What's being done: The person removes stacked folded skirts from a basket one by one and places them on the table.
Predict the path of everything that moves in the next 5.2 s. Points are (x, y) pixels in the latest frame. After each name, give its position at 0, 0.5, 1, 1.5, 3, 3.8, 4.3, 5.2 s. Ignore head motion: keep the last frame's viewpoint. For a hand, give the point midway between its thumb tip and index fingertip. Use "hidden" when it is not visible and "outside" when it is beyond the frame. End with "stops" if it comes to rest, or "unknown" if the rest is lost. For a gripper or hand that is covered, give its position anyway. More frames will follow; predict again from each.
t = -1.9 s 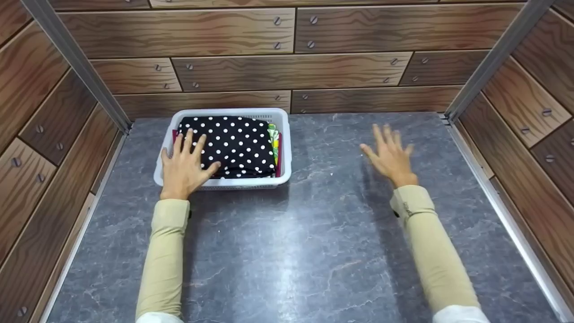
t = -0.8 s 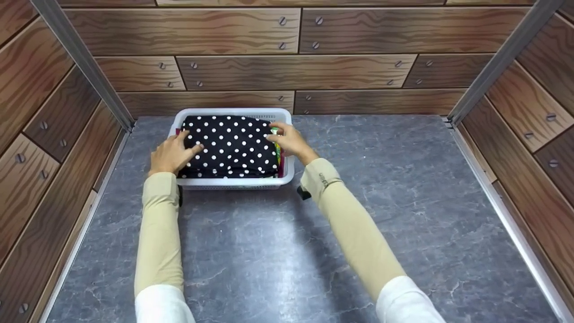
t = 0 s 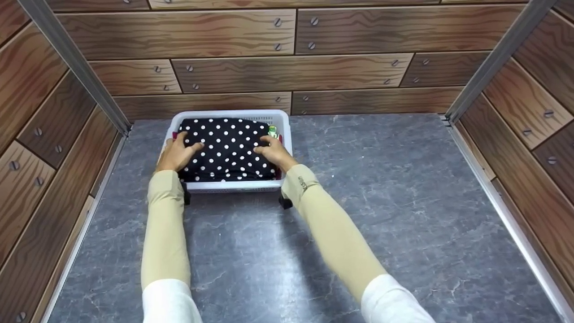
black skirt with white polka dots: (227, 149) (227, 149) (225, 149) (225, 149) (224, 148) (223, 139) (240, 134) (282, 131)
left hand: (205, 144) (206, 151) (204, 153) (206, 152) (212, 156) (209, 146) (223, 141) (262, 138)
right hand: (267, 150) (265, 156) (259, 157) (260, 157) (260, 160) (265, 148) (282, 144) (325, 143)

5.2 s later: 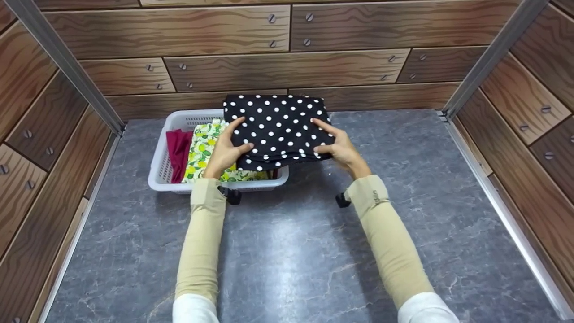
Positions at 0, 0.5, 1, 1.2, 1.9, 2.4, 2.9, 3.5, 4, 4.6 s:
black skirt with white polka dots: (278, 130) (308, 129) (330, 134) (335, 136) (339, 147) (337, 140) (336, 149) stops
left hand: (258, 137) (285, 137) (307, 140) (314, 143) (320, 155) (316, 151) (317, 156) (319, 138) (283, 140) (253, 140)
right hand: (322, 141) (348, 141) (370, 145) (376, 149) (378, 156) (378, 149) (384, 145) (356, 137) (328, 135) (302, 134)

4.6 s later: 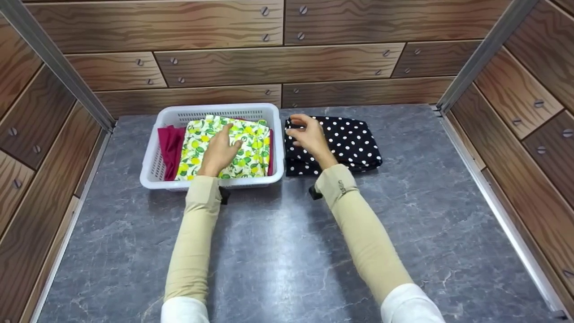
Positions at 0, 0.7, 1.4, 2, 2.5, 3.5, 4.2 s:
left hand: (247, 136) (223, 138) (207, 143) (204, 150) (205, 150) (214, 156) (213, 156)
right hand: (296, 130) (271, 138) (262, 148) (260, 151) (266, 155) (262, 149) (254, 160)

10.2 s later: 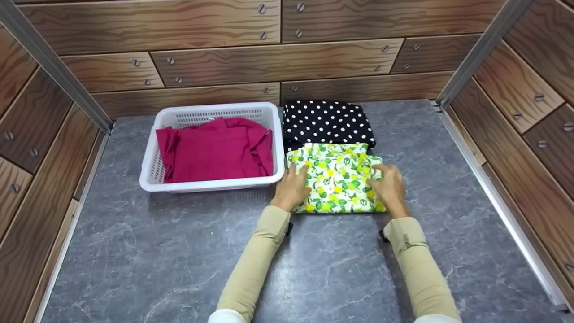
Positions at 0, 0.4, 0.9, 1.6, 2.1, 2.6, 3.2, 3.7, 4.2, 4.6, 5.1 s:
left hand: (316, 179) (319, 167) (282, 152) (250, 150) (231, 148) (215, 146) (198, 146) (192, 147) (193, 150) (195, 152) (207, 162)
right hand: (376, 177) (367, 164) (334, 147) (309, 139) (290, 135) (275, 136) (263, 140) (258, 144) (264, 143) (265, 148) (254, 153)

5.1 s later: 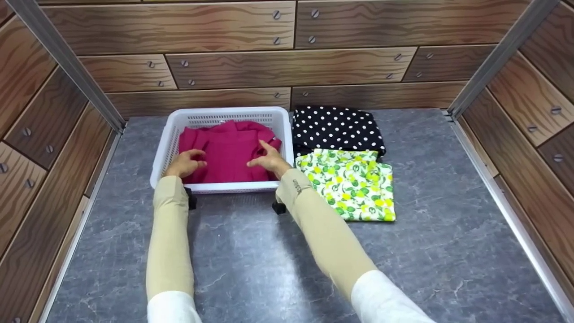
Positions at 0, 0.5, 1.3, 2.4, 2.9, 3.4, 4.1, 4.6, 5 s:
magenta skirt: (228, 153) (228, 154) (228, 156) (226, 155) (227, 154) (228, 152) (232, 146) (241, 137) (252, 134)
left hand: (216, 164) (213, 163) (217, 165) (213, 161) (212, 158) (212, 157) (214, 150) (222, 143) (230, 141)
right hand: (263, 157) (259, 164) (260, 166) (263, 163) (264, 160) (266, 156) (272, 149) (283, 142) (294, 140)

